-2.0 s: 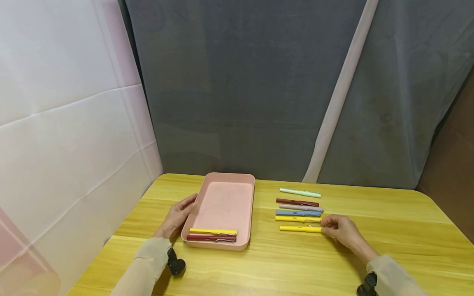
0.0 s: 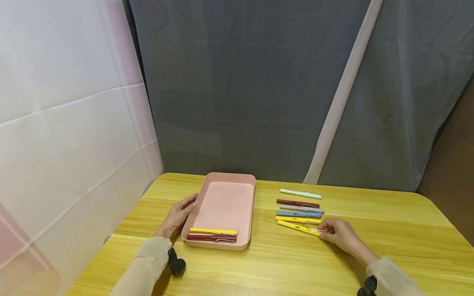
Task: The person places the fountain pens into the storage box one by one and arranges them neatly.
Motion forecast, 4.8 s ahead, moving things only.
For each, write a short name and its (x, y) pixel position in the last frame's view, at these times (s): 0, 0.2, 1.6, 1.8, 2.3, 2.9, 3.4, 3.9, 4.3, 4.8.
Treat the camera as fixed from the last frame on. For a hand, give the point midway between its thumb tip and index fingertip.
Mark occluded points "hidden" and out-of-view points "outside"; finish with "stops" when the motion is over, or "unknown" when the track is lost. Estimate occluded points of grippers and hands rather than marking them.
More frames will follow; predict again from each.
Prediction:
yellow fountain pen: (298, 228) (299, 228) (296, 223) (294, 220) (286, 210) (268, 206) (250, 205) (233, 207) (223, 212) (219, 217)
right hand: (307, 232) (307, 233) (304, 229) (301, 227) (294, 220) (274, 214) (257, 212) (241, 212) (230, 214) (225, 218)

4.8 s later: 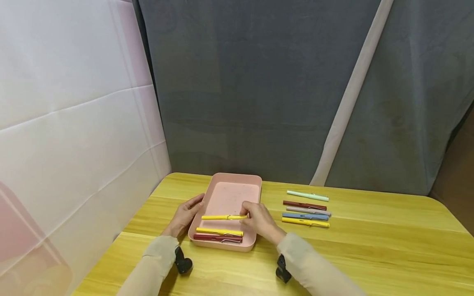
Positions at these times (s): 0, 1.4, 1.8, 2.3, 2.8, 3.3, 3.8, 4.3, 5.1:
yellow fountain pen: (225, 217) (223, 220) (223, 220) (222, 222) (222, 222) (221, 224) stops
right hand: (231, 218) (229, 222) (227, 222) (227, 223) stops

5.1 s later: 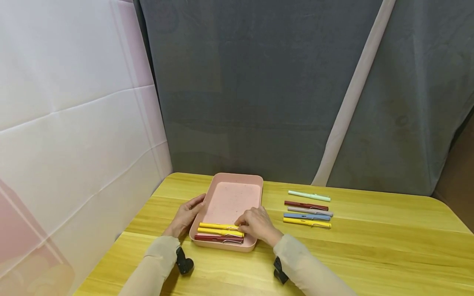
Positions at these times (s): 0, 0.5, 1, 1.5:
right hand: (227, 226) (227, 226) (227, 217) (253, 203)

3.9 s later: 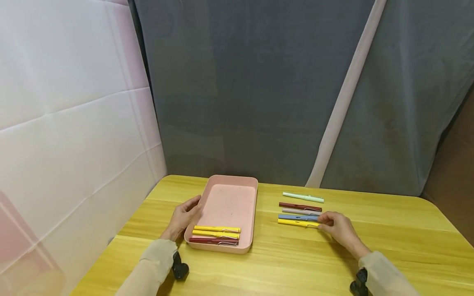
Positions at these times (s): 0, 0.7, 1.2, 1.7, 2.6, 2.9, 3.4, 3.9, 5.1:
yellow fountain pen: (301, 223) (300, 222) (298, 224) (295, 225) (294, 226) (294, 226) (290, 221) (279, 213) (234, 207)
right hand: (307, 223) (305, 228) (304, 229) (303, 231) (301, 232) (302, 232) (296, 228) (283, 221) (239, 215)

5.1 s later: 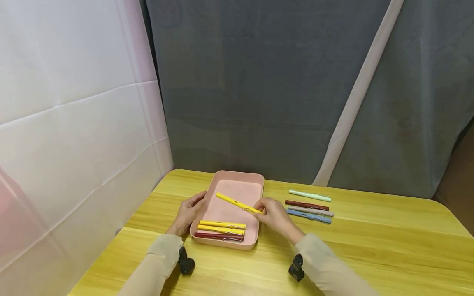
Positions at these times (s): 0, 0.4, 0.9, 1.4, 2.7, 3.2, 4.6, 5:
yellow fountain pen: (239, 204) (233, 207) (228, 210) (226, 213) (226, 217) stops
right hand: (244, 212) (239, 214) (235, 215) (232, 216) (230, 219) (230, 219) (236, 205) (250, 200)

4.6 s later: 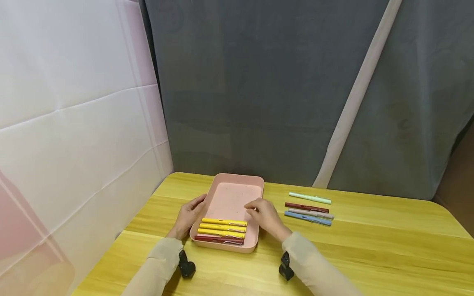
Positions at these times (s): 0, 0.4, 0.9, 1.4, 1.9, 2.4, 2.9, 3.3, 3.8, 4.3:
right hand: (236, 208) (250, 202) (268, 203) (297, 205) (310, 212) (313, 217) (311, 220) (310, 222) stops

